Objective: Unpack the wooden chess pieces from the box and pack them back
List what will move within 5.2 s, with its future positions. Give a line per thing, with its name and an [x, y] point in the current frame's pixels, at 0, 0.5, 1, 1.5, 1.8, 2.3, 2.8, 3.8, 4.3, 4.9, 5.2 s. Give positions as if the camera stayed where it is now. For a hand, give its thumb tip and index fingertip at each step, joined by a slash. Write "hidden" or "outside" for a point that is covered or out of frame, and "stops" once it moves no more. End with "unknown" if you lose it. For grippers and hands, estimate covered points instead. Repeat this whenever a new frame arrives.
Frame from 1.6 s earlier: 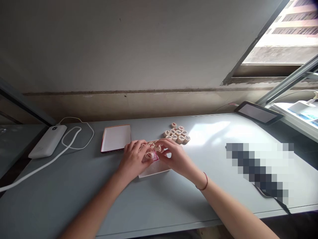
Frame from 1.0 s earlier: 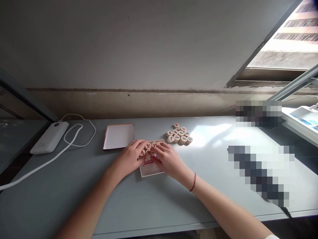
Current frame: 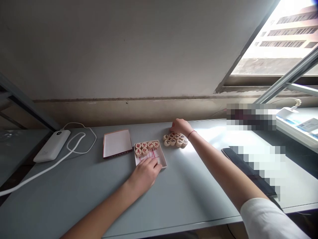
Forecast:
round wooden chess piece, red character: [172, 129] [153, 152] [152, 153] hidden hidden hidden hidden hidden hidden hidden hidden
round wooden chess piece, red character: hidden hidden hidden hidden [172, 131] [154, 146] [152, 150] hidden hidden hidden [149, 146]
round wooden chess piece, red character: hidden hidden hidden hidden hidden [178, 133] [178, 133] [179, 127] [163, 149] [161, 147] [157, 149]
left hand: [155, 169]/[159, 171] [142, 146]/[148, 144] [152, 154]/[156, 146] [150, 152]/[154, 146] [152, 152]/[153, 143] [150, 154]/[151, 141] [151, 155]/[151, 140] [154, 146]/[157, 140] [159, 155]/[163, 147] [155, 153]/[155, 154] [159, 168]/[158, 166]
right hand: [171, 129]/[172, 128] [153, 154]/[152, 154] [169, 135]/[167, 137] [172, 130]/[172, 128] [170, 131]/[172, 130] [155, 149]/[153, 150] [154, 153]/[153, 154] [177, 128]/[178, 131] [161, 152]/[161, 151] [163, 151]/[158, 148] [158, 153]/[156, 153]

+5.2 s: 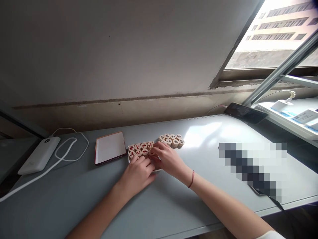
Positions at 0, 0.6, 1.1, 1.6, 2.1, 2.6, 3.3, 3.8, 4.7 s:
round wooden chess piece, black character: [162, 138] [161, 138] [147, 146] [147, 153] [131, 159] stops
round wooden chess piece, black character: hidden hidden hidden hidden [165, 137] [165, 137] [165, 137] [166, 137] [141, 150]
left hand: [155, 172]/[154, 170] [151, 167]/[148, 169] [141, 156]/[142, 146] [135, 161]/[137, 160] [129, 164]/[122, 172] [126, 168]/[124, 178] [132, 161]/[120, 173] [131, 154]/[125, 164] [140, 158]/[144, 151]
right hand: [153, 155]/[152, 155] [161, 138]/[159, 138] [147, 147]/[146, 144] [145, 154]/[144, 151] [137, 163]/[132, 163] [136, 160]/[138, 164] [164, 146]/[159, 143] [165, 138]/[166, 135] [142, 152]/[142, 150]

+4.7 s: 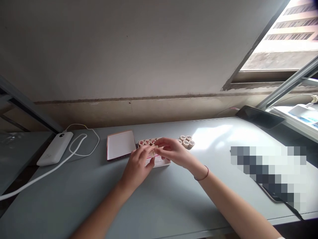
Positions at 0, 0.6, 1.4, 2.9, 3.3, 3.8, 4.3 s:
round wooden chess piece, black character: [156, 148] [156, 150] [150, 154] hidden hidden hidden [150, 152]
round wooden chess piece, black character: hidden hidden hidden [163, 145] [170, 146] [161, 152] [156, 152]
left hand: [152, 156]/[156, 149] [150, 157]/[152, 159] [143, 157]/[145, 155] [162, 153]/[165, 140] [159, 155]/[160, 155] [154, 155]/[154, 152] [151, 156]/[152, 144]
right hand: [155, 150]/[154, 148] [158, 154]/[155, 151] [156, 157]/[154, 156] [162, 146]/[162, 144] [168, 143]/[166, 142] [162, 156]/[160, 157] [161, 155]/[159, 157]

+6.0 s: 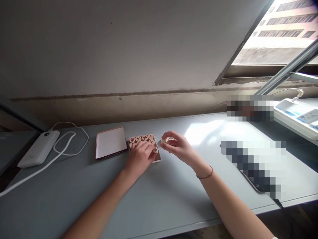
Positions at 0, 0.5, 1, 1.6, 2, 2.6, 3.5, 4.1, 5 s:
round wooden chess piece, black character: [163, 141] [154, 148] stops
round wooden chess piece, black character: [165, 139] [165, 139] [164, 141] [149, 152] [154, 148] [141, 158] [135, 160] hidden hidden
round wooden chess piece, black character: [170, 138] [170, 138] [170, 138] [170, 138] [170, 138] [170, 138] [170, 140] [152, 149] [146, 156]
left hand: [153, 152]/[155, 151] [144, 152]/[144, 154] [143, 161]/[145, 166] [147, 154]/[153, 143] [138, 160]/[137, 161] [134, 167]/[136, 159] [135, 155]/[135, 156] [145, 157]/[150, 151] [141, 162]/[142, 159]
right hand: [161, 144]/[164, 141] [157, 153]/[154, 153] [164, 144]/[159, 137] [147, 152]/[146, 148] [153, 149]/[152, 146] [142, 160]/[140, 159] [173, 141]/[167, 137] [151, 152]/[151, 149] [144, 160]/[148, 157]

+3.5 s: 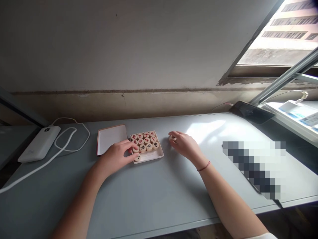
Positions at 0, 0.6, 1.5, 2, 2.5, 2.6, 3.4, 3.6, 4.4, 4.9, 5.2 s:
round wooden chess piece, black character: [172, 138] [155, 146] [148, 154] [145, 155] stops
round wooden chess piece, black character: [180, 138] [180, 138] [180, 138] [180, 138] [178, 140] [177, 139] [164, 142] [162, 143] [152, 153] hidden hidden
round wooden chess piece, black character: [186, 138] [186, 138] [186, 138] [186, 138] [186, 138] [186, 138] [186, 138] [186, 138] [186, 138] [185, 138] [172, 140]
left hand: [137, 153]/[137, 153] [147, 155]/[152, 149] [143, 160]/[144, 157] [141, 160]/[141, 156] [146, 162]/[147, 153] [146, 161]/[148, 153] [153, 153]/[154, 153] [152, 154]/[152, 156] [150, 158]/[151, 149] [156, 158]/[155, 154] [161, 156]/[160, 143]
right hand: [175, 140]/[169, 135] [154, 150]/[153, 146] [147, 157]/[150, 155] [149, 158]/[145, 157] [176, 142]/[171, 134] [179, 143]/[173, 136] [162, 143]/[162, 141] [160, 145]/[160, 143] [154, 156]/[153, 158] [185, 140]/[180, 138] [171, 140]/[168, 138]

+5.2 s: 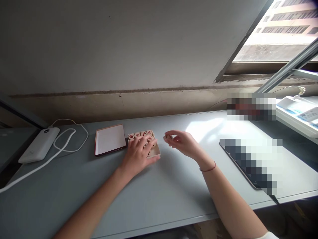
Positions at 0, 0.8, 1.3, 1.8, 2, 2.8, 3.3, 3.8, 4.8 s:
chess box lid: [110, 139] [110, 139] [110, 139] [109, 138] [109, 134] [142, 139] [142, 143] [143, 140] [144, 139]
round wooden chess piece, black character: [167, 138] [163, 141] [155, 150] [154, 148] [154, 148] hidden hidden hidden hidden
left hand: [158, 154]/[157, 141] [155, 152]/[154, 153] [153, 156]/[150, 147] [128, 135]/[124, 138] [121, 134]/[121, 138] [128, 138]/[129, 137] [130, 148]/[130, 144] [130, 141]/[129, 139] [125, 133]/[124, 138]
right hand: [167, 139]/[165, 137] [162, 143]/[159, 140] [158, 154]/[154, 153] [157, 147]/[153, 143] [157, 145]/[154, 143] [155, 138]/[151, 134] [154, 149]/[149, 141] [156, 142]/[154, 136] [159, 129]/[162, 135]

